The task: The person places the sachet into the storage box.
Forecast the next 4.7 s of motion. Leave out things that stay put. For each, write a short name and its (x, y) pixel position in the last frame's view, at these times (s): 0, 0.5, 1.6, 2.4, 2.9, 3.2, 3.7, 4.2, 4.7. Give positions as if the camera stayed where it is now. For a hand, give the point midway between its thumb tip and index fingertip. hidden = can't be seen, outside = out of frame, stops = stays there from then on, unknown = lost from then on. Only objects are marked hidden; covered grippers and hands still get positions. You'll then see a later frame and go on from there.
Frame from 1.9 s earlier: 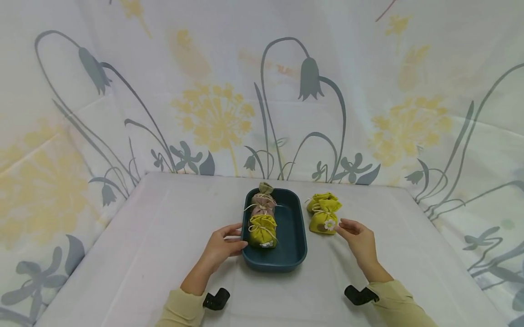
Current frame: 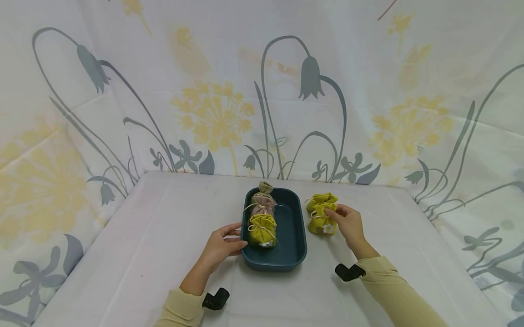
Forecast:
yellow-green sachet with white flower: (323, 220) (319, 216) (312, 199) (292, 196) (287, 203) (286, 207) stops
right hand: (329, 207) (328, 202) (317, 184) (296, 183) (291, 191) (291, 196) (291, 199) (299, 197) (308, 201)

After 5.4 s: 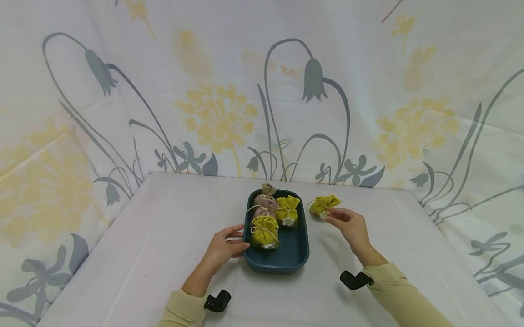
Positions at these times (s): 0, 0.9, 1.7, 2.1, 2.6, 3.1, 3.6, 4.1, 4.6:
yellow-green sachet with white flower: (323, 206) (323, 206) (323, 206) (325, 210) (330, 213) (324, 209) (308, 210) (293, 215) (291, 225)
right hand: (329, 213) (336, 201) (327, 200) (331, 199) (336, 197) (333, 192) (316, 192) (299, 198) (295, 210)

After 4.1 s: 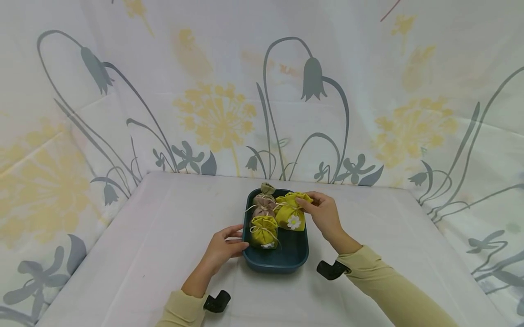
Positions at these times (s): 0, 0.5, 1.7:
yellow-green sachet with white flower: (292, 214) (290, 225) (288, 229)
right hand: (298, 197) (294, 209) (300, 213)

